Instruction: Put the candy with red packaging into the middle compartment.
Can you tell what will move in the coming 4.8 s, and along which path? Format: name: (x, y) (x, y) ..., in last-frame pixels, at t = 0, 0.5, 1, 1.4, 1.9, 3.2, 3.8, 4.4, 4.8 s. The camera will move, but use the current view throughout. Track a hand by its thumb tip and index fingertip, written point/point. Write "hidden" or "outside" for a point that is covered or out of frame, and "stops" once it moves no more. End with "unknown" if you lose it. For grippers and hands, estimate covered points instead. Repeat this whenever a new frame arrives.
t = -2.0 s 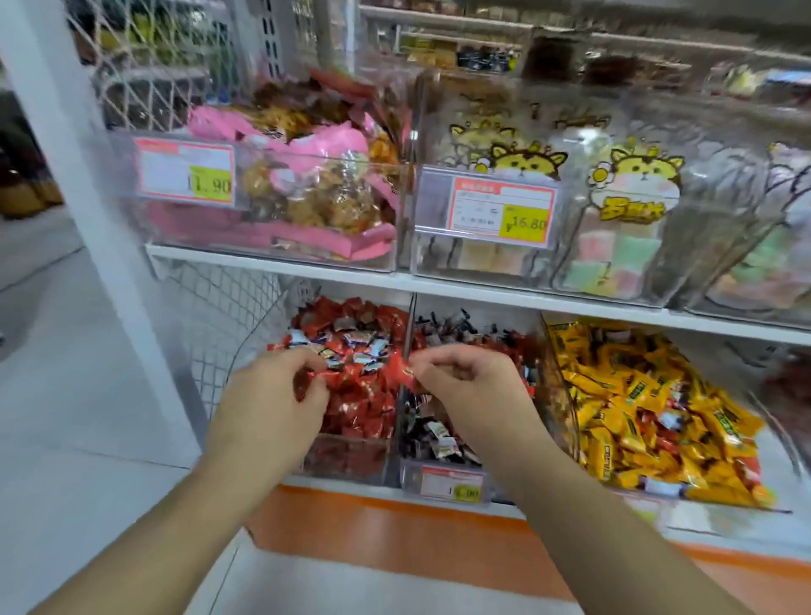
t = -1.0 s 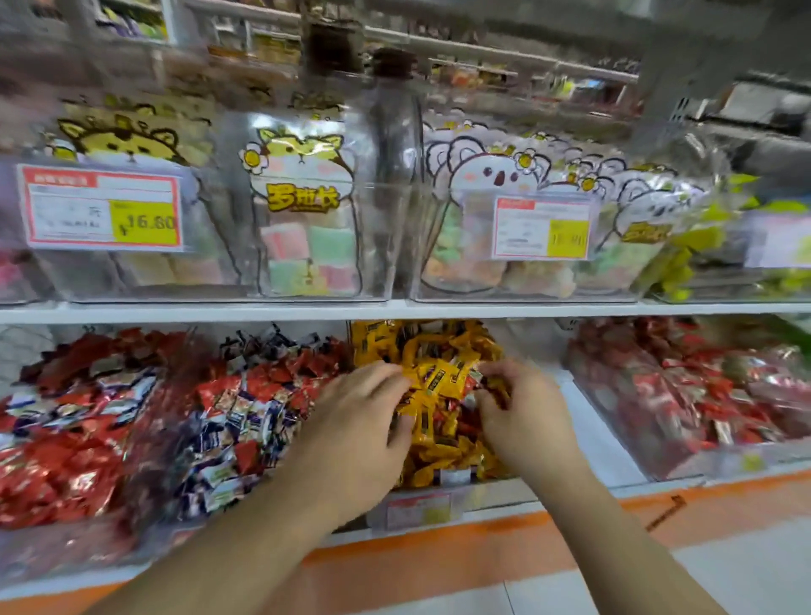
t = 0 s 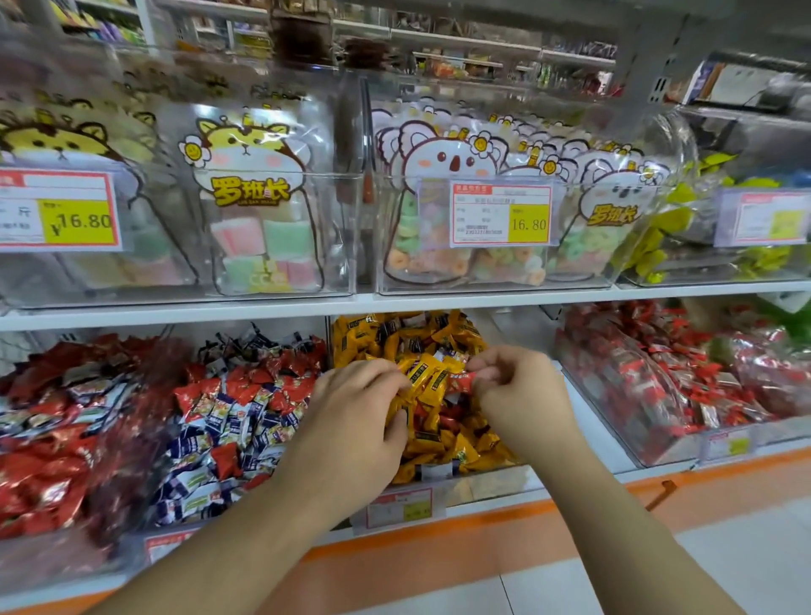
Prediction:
red wrapped candy: (463, 382) (401, 388) (387, 393) (358, 375) (94, 423) hidden hidden hidden hidden
red wrapped candy: hidden hidden (424, 402) (374, 406) hidden hidden hidden hidden hidden
red wrapped candy: hidden hidden hidden hidden hidden hidden (457, 401) (469, 409) (469, 414)
red wrapped candy: (449, 449) (449, 449) (449, 449) (449, 449) (449, 449) hidden hidden (519, 427) (519, 429)
left hand: (409, 401)/(418, 372) (412, 393)/(408, 372) (402, 399)/(392, 373) (364, 382)/(371, 366) (108, 434)/(108, 399) (436, 430)/(443, 408) (437, 411)/(440, 382) (468, 409)/(468, 406) (470, 415)/(472, 414)
right hand: (492, 373)/(470, 375) (452, 391)/(427, 394) (450, 402)/(438, 417) (386, 400)/(386, 410) (219, 425)/(205, 425) (463, 424)/(453, 420) (482, 392)/(477, 409) (529, 423)/(518, 415) (523, 435)/(503, 425)

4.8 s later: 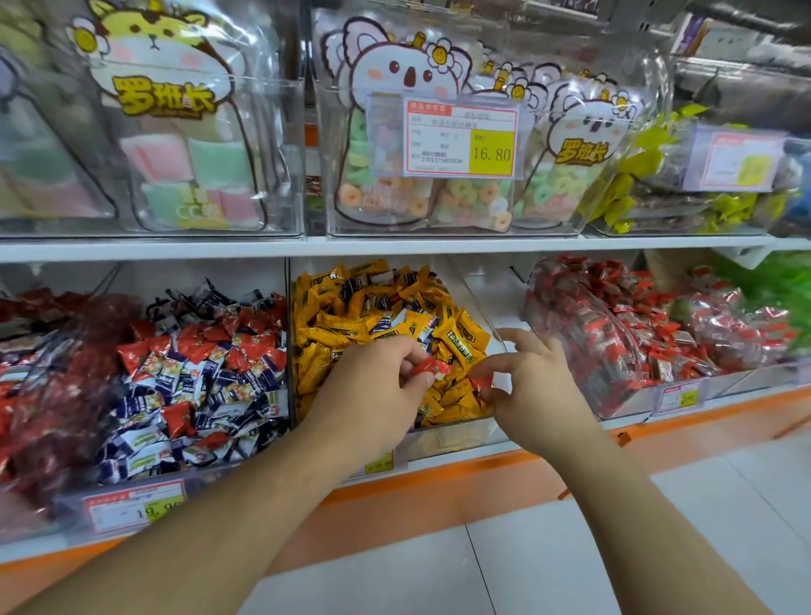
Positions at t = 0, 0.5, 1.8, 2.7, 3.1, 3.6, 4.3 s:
red wrapped candy: (431, 368) (411, 353) hidden hidden hidden hidden hidden
red wrapped candy: (482, 383) (439, 359) hidden hidden hidden hidden hidden
red wrapped candy: hidden hidden hidden hidden (352, 358) (358, 354) (367, 347)
left hand: (432, 368)/(434, 367) (415, 353)/(414, 350) (12, 409)/(29, 376) (354, 391)/(361, 392) (349, 391)/(361, 384) (349, 392)/(364, 380) (371, 353)/(368, 339)
right hand: (486, 389)/(467, 381) (454, 347)/(457, 348) (288, 354)/(258, 336) (381, 364)/(383, 378) (392, 364)/(379, 326) (361, 354)/(367, 372) (390, 347)/(385, 358)

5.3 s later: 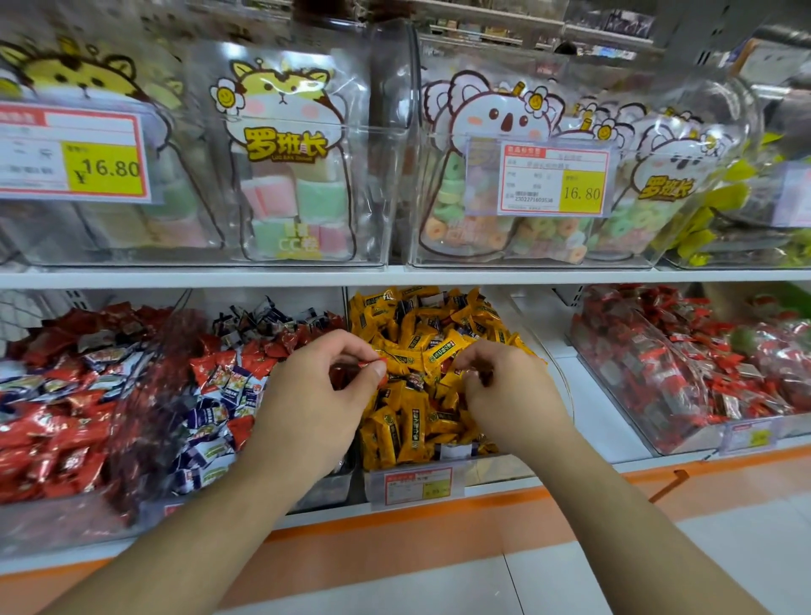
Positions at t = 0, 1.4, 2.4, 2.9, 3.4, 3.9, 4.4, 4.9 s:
red wrapped candy: (367, 365) (388, 369) hidden hidden hidden hidden hidden hidden
red wrapped candy: hidden (444, 371) (198, 423) (30, 441) hidden hidden hidden hidden
left hand: (383, 365)/(382, 363) (400, 369)/(399, 368) (211, 449)/(220, 398) (52, 445)/(47, 380) (322, 440)/(344, 409) (462, 407)/(472, 377) (457, 413)/(455, 399) (460, 414)/(456, 398)
right hand: (473, 374)/(453, 365) (456, 369)/(453, 369) (231, 405)/(222, 424) (213, 398)/(179, 395) (467, 352)/(445, 349) (478, 390)/(471, 377) (465, 388)/(459, 387) (482, 387)/(472, 392)

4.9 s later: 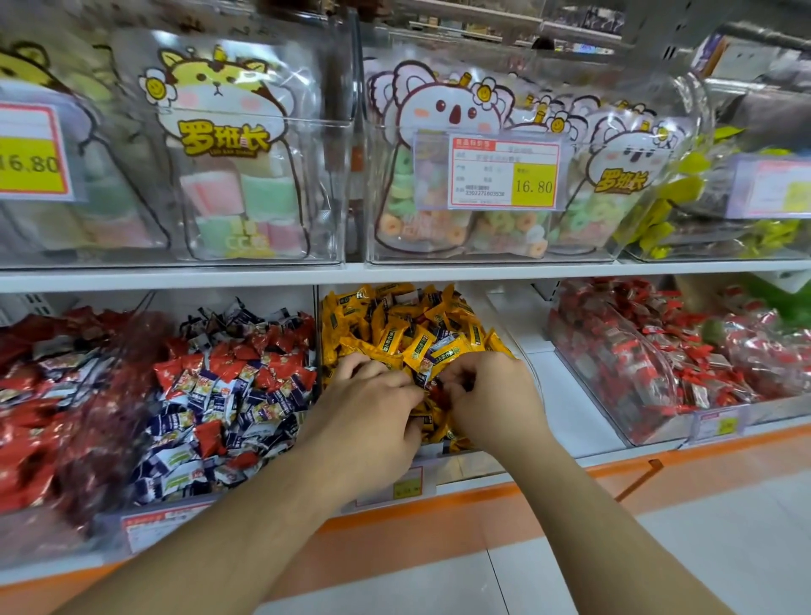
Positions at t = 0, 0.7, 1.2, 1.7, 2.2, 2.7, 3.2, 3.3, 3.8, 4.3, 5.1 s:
red wrapped candy: (438, 393) (451, 378) (323, 391) outside hidden hidden hidden hidden hidden hidden hidden
left hand: (429, 413)/(427, 396) (427, 398)/(438, 378) (340, 405)/(348, 367) outside (124, 449)/(161, 391) (404, 419)/(407, 377) (396, 419)/(394, 373) (396, 420)/(397, 373) (392, 424)/(390, 392) (391, 422)/(391, 388) (392, 389)/(391, 354)
right hand: (454, 385)/(444, 390) (471, 368)/(461, 376) (348, 378)/(339, 384) (190, 414)/(165, 428) (308, 375)/(287, 390) (406, 424)/(393, 414) (431, 381)/(438, 388) (441, 372)/(452, 385) (448, 373)/(425, 375) (403, 406)/(400, 396) (424, 353)/(417, 362)

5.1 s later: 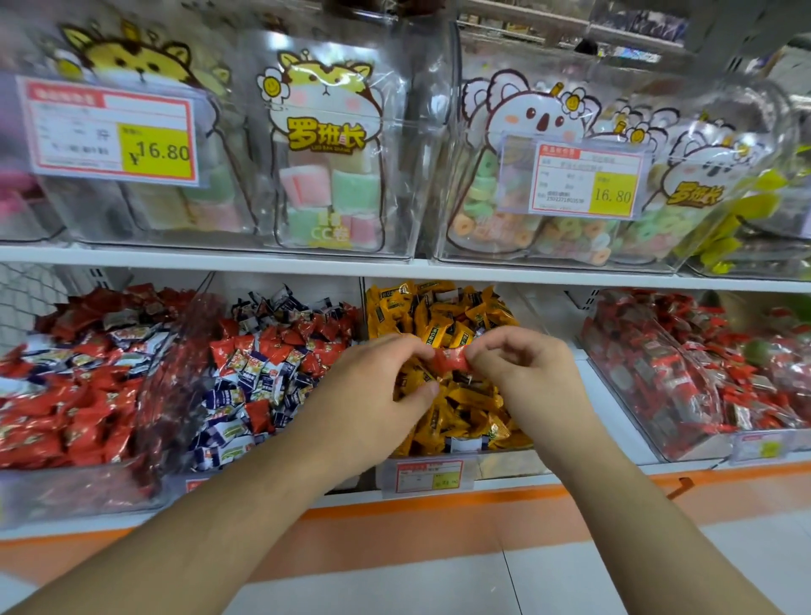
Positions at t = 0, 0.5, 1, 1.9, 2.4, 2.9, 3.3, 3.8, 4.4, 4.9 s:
red wrapped candy: (449, 361) (171, 383) hidden hidden hidden hidden hidden hidden hidden hidden
red wrapped candy: hidden hidden hidden hidden hidden hidden (440, 346) (437, 348) (352, 378) (19, 409)
left hand: (443, 383)/(441, 348) (161, 393)/(149, 388) (116, 419)/(133, 403) (417, 378)/(422, 357) (431, 366)/(436, 335) (436, 374)/(433, 364) (435, 374)/(433, 362) (435, 373)/(434, 358) (372, 401)/(364, 377) (43, 426)/(23, 349)
right hand: (473, 350)/(467, 358) (325, 396)/(309, 399) (326, 388)/(298, 388) (449, 377)/(447, 353) (464, 348)/(451, 321) (454, 343)/(450, 343) (443, 347)/(432, 326) (456, 341)/(442, 344) (371, 378)/(368, 367) (229, 417)/(215, 410)

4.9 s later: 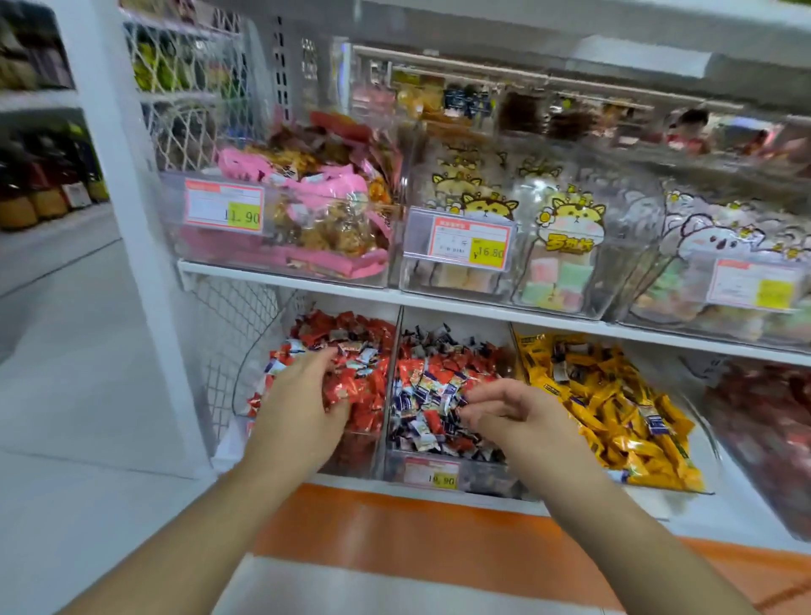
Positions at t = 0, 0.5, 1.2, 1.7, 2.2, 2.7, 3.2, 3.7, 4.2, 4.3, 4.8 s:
red wrapped candy: hidden hidden hidden (601, 380) (599, 382) (596, 385) (368, 372) hidden hidden hidden hidden
left hand: (349, 398)/(340, 348) (474, 418)/(486, 412) (591, 376)/(590, 346) (586, 381)/(599, 344) (584, 380)/(591, 345) (604, 392)/(609, 384) (373, 375)/(369, 374) (430, 399)/(443, 381) (609, 437)/(598, 397) (597, 430)/(589, 395) (583, 429)/(584, 400)
right hand: (474, 410)/(467, 404) (585, 454)/(572, 443) (614, 390)/(617, 366) (615, 386)/(616, 364) (615, 377)/(608, 371) (605, 396)/(604, 396) (500, 426)/(489, 426) (588, 411)/(575, 407) (583, 435)/(583, 391) (586, 428)/(587, 388) (618, 417)/(619, 371)

